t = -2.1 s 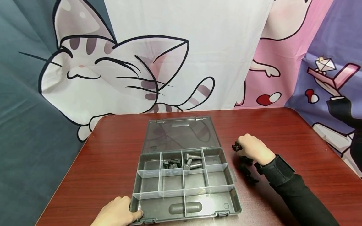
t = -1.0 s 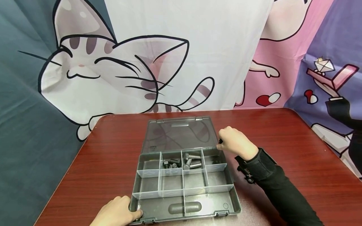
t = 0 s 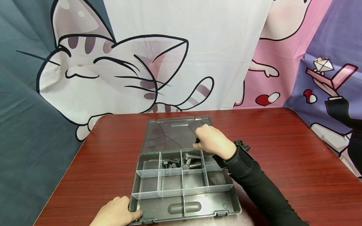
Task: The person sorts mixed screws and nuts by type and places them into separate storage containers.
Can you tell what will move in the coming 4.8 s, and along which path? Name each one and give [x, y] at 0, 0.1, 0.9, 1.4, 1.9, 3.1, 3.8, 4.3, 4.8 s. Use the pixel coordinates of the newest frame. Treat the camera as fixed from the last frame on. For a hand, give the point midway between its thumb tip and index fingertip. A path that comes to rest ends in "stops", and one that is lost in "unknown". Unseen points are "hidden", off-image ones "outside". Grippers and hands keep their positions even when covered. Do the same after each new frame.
black hex bolt: [197, 141] [195, 141] [182, 142] [176, 144] [170, 146] hidden hidden [147, 165] [147, 165]
right hand: [194, 145] [192, 145] [178, 146] [173, 149] [166, 151] [148, 158] [147, 158] [152, 156] [164, 150]

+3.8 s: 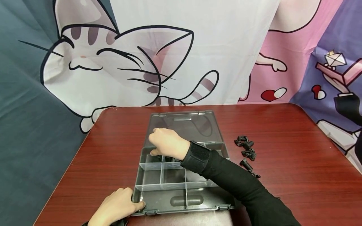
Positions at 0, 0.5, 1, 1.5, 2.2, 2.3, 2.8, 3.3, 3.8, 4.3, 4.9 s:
right hand: [150, 152] [156, 150] [168, 144] [182, 139] [200, 134] [204, 132] [222, 132] [231, 133] [237, 137] [237, 136] [235, 135]

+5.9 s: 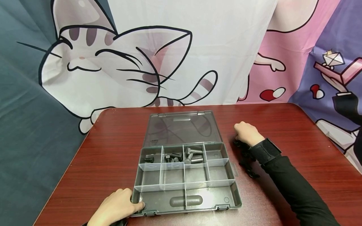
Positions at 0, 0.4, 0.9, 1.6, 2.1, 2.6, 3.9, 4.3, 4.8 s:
small black screw: hidden hidden [237, 135] [223, 134] [211, 133] [200, 135] [170, 146] hidden hidden
right hand: [233, 136] [235, 133] [231, 132] [217, 132] [206, 133] [195, 133] [163, 144] [158, 147] [147, 150]

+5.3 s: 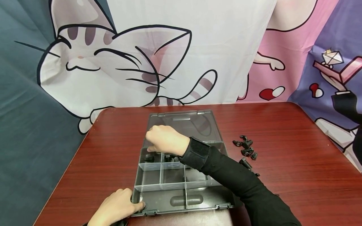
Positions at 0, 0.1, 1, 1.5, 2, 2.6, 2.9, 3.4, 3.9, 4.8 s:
right hand: [147, 150] [148, 150] [160, 145] [168, 141] [179, 137] [195, 133] [200, 134] [211, 137] [229, 133] [233, 140]

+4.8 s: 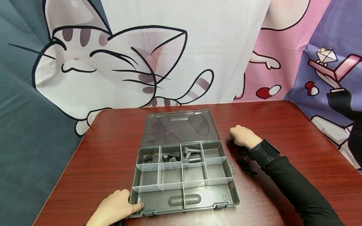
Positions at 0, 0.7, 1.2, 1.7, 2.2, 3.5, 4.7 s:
black wing nut: [234, 141] [233, 138] [231, 133] [222, 132] [213, 131] [188, 133] [168, 146]
right hand: [230, 140] [231, 137] [231, 132] [222, 128] [214, 127] [188, 127] [168, 139]

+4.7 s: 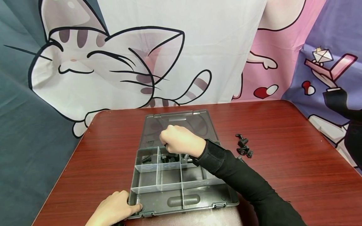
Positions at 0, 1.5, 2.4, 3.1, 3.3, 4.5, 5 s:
black wing nut: [166, 146] [147, 167] [145, 179] stops
right hand: [167, 140] [148, 164] [138, 170] [148, 161] [152, 159] [177, 146] [189, 141]

